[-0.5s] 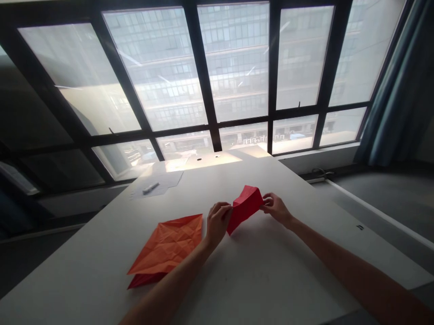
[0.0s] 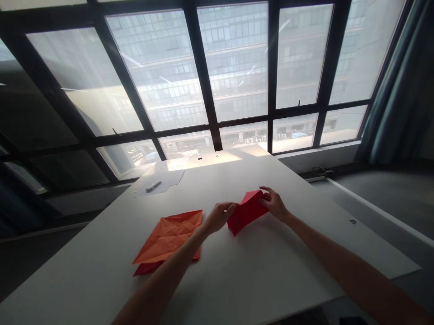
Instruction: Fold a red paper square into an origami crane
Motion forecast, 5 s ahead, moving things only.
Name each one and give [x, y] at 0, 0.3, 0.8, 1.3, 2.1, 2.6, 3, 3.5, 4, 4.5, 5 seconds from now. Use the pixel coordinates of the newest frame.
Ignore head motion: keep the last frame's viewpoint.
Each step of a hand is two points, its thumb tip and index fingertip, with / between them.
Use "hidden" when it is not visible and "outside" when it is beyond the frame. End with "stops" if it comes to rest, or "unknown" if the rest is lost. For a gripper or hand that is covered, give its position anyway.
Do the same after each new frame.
red origami paper square: [247, 211] [252, 217] [249, 222] [255, 224] [255, 221] [255, 218] [253, 217] [249, 213] [248, 213] [249, 217] [256, 218]
orange creased paper sheet: [172, 237] [186, 214] [187, 254] [200, 249] stops
left hand: [235, 205]/[240, 207] [210, 197]/[210, 196] [205, 226]/[201, 226] [241, 215]/[245, 204] [247, 221]/[247, 214] [248, 227]/[246, 217] [247, 222]/[248, 213] [245, 220]/[245, 214] [244, 219]/[245, 215] [240, 214]/[241, 202] [241, 216]/[243, 207]
right hand: [259, 199]/[260, 188] [261, 202]/[259, 189] [261, 203]/[256, 190] [264, 205]/[254, 195] [260, 213]/[257, 211] [260, 220]/[259, 212] [261, 214]/[259, 208] [257, 215]/[256, 215] [256, 219]/[259, 202] [257, 214]/[250, 208] [263, 210]/[256, 204]

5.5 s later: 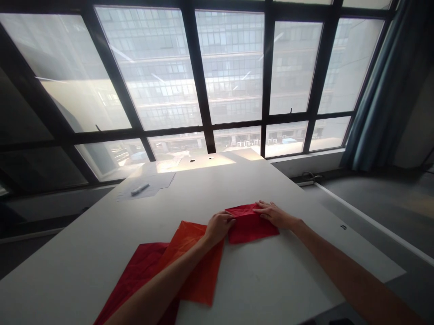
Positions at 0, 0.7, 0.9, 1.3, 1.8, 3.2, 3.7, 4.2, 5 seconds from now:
red origami paper square: [250, 223] [255, 218] [252, 219] [250, 220] [251, 232] [250, 235] [244, 220] stops
left hand: [235, 220]/[236, 220] [230, 217]/[232, 219] [232, 216]/[234, 211] [232, 214]/[231, 207] [231, 215]/[236, 208] [237, 224]/[241, 227] [236, 216]/[239, 210] [241, 219]/[242, 217] [241, 218]/[239, 208]
right hand: [260, 215]/[252, 211] [265, 211]/[258, 207] [264, 210]/[257, 207] [263, 210]/[254, 207] [259, 217]/[252, 216] [255, 233]/[252, 225] [246, 207]/[245, 209] [247, 211]/[248, 212] [248, 215]/[248, 205]

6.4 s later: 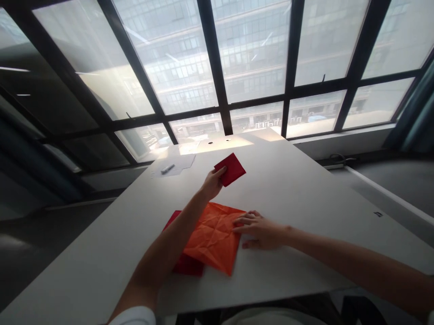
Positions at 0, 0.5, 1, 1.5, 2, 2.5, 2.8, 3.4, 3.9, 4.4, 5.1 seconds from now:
red origami paper square: [230, 169] [180, 196] [194, 190] [262, 181] [263, 189] [265, 196] [268, 199] stops
orange creased paper sheet: [214, 236] [192, 241] [200, 239] [197, 247] [194, 244] stops
left hand: [228, 168]/[229, 168] [177, 191]/[177, 191] [192, 187]/[192, 189] [262, 179]/[260, 179] [261, 185]/[260, 183] [259, 187]/[259, 178] [271, 205]/[271, 190] [267, 200]/[271, 189] [269, 203]/[265, 187] [262, 192]/[261, 186] [262, 195]/[262, 190]
right hand: [243, 248]/[231, 233] [215, 251]/[203, 238] [217, 249]/[206, 240] [224, 267]/[211, 260] [266, 184]/[266, 182] [269, 189]/[268, 187] [271, 192]/[269, 185] [271, 197]/[262, 186] [278, 189]/[278, 181] [271, 198]/[263, 189] [272, 194]/[269, 190]

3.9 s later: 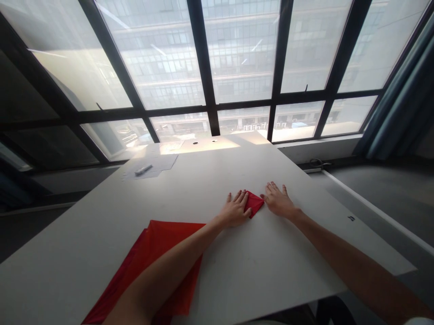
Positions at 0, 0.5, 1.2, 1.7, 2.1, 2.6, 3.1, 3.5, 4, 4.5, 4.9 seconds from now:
left hand: [252, 209]/[250, 193] [246, 198]/[245, 191] [245, 201]/[246, 195] [242, 199]/[247, 199] [245, 201]/[253, 199] [253, 209]/[253, 194] [253, 209]/[254, 194] [253, 212]/[253, 194] [254, 212]/[251, 201] [249, 202]/[248, 203] [245, 202]/[251, 201]
right hand: [262, 194]/[262, 186] [254, 204]/[247, 195] [256, 199]/[254, 195] [258, 198]/[253, 197] [257, 199]/[252, 202] [253, 212]/[246, 199] [256, 208]/[250, 195] [260, 204]/[253, 199] [254, 202]/[252, 204] [254, 202]/[254, 204] [253, 199]/[254, 199]

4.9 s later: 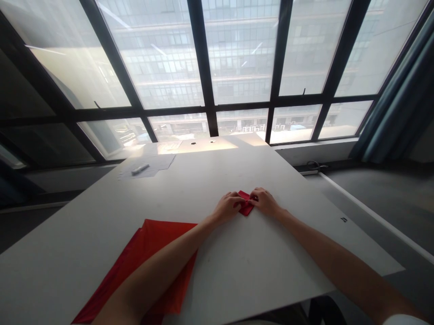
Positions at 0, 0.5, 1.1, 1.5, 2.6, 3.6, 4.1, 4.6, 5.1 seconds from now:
left hand: [241, 203]/[247, 202] [242, 205]/[249, 204] [242, 203]/[245, 204] [240, 202]/[238, 191] [240, 204]/[240, 190] [238, 204]/[241, 190] [245, 204]/[246, 205] [240, 201]/[242, 204] [240, 204]/[247, 202]
right hand: [249, 200]/[250, 201] [253, 197]/[254, 197] [252, 199]/[252, 197] [252, 202]/[252, 197] [252, 204]/[250, 197] [251, 200]/[246, 202] [251, 201]/[248, 204] [252, 198]/[251, 199] [255, 191]/[255, 192]

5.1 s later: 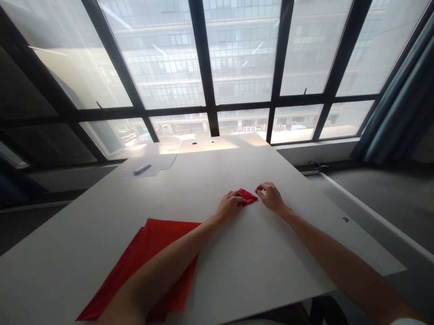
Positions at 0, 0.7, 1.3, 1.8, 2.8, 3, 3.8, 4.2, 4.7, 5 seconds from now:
left hand: [241, 203]/[248, 202] [240, 200]/[244, 200] [244, 204]/[241, 190] [238, 198]/[242, 187] [247, 204]/[252, 202] [246, 204]/[252, 199] [245, 203]/[249, 204] [244, 202]/[250, 202] [243, 202]/[249, 197] [243, 202]/[249, 197]
right hand: [256, 190]/[256, 191] [252, 197]/[252, 192] [250, 199]/[250, 196] [251, 199]/[249, 198] [253, 199]/[251, 201] [255, 194]/[255, 196] [253, 195]/[254, 197] [254, 196]/[251, 196] [256, 198]/[250, 197] [251, 209]/[252, 194]

